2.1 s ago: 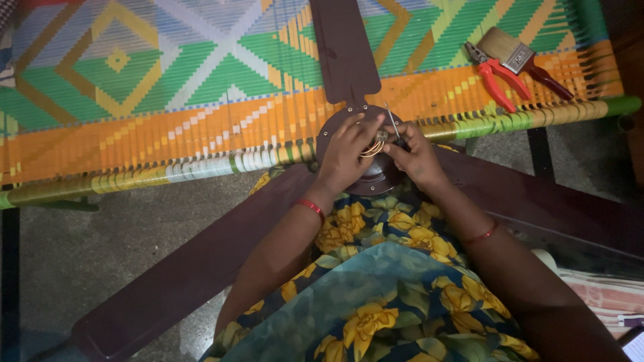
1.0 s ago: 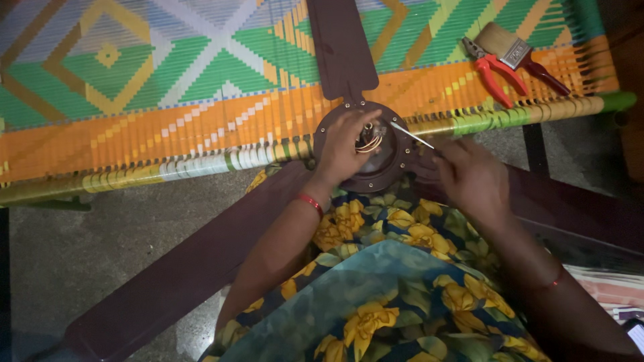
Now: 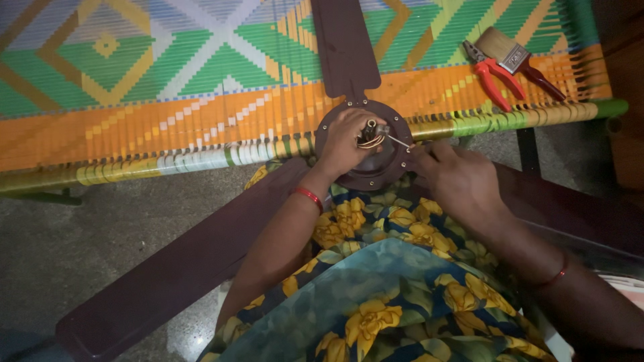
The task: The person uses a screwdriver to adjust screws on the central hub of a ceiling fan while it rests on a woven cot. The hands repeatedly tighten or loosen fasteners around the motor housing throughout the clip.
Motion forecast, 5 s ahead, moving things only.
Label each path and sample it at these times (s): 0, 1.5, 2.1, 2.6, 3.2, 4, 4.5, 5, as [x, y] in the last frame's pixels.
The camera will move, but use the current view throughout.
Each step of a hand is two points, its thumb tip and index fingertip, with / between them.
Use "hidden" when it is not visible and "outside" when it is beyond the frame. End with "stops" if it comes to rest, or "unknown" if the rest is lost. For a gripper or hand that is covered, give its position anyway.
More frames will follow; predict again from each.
black-handled screwdriver: [415, 148] [404, 139] [407, 139] [404, 138] [414, 139] [406, 141] [403, 142] [399, 146]
right hand: [420, 169]/[416, 148] [425, 180]/[419, 148] [409, 163]/[411, 140] [413, 174]/[410, 153] [431, 157]/[424, 150] [428, 165]/[416, 152] [420, 190]/[411, 155] [401, 163]/[415, 155]

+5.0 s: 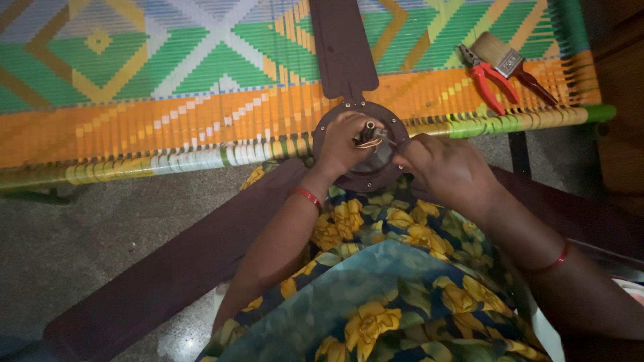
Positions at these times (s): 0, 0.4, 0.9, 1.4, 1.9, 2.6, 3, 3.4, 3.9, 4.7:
black-handled screwdriver: [399, 147] [403, 142] [410, 145] [417, 146] [412, 145] [407, 145] [408, 141] [406, 141] [419, 139] [417, 143]
right hand: [400, 164]/[414, 156] [403, 146]/[427, 147] [417, 167]/[415, 153] [427, 161]/[435, 149] [419, 160]/[420, 152] [405, 163]/[413, 159] [403, 153]/[422, 140] [398, 150]/[414, 140] [407, 139]/[435, 134] [429, 154]/[443, 142]

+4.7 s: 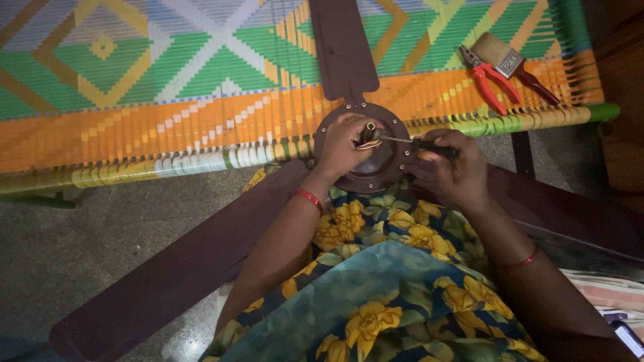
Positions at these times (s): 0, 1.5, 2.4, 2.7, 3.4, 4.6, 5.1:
black-handled screwdriver: [417, 143] [407, 143] [438, 134] [424, 140] [418, 144] [414, 145] [410, 142]
right hand: [428, 153]/[442, 142] [395, 147]/[410, 141] [448, 138]/[475, 118] [434, 147]/[449, 134] [427, 148]/[435, 143] [404, 146]/[426, 137] [394, 146]/[405, 138]

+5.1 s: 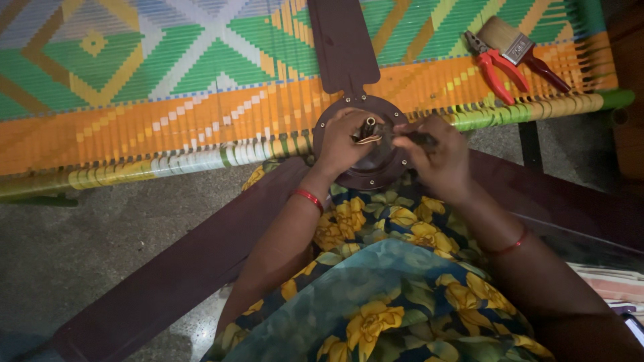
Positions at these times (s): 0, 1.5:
black-handled screwdriver: [413, 136] [443, 157]
left hand: [377, 140]/[378, 123] [353, 152]/[342, 108]
right hand: [395, 141]/[407, 132] [421, 120]/[427, 112]

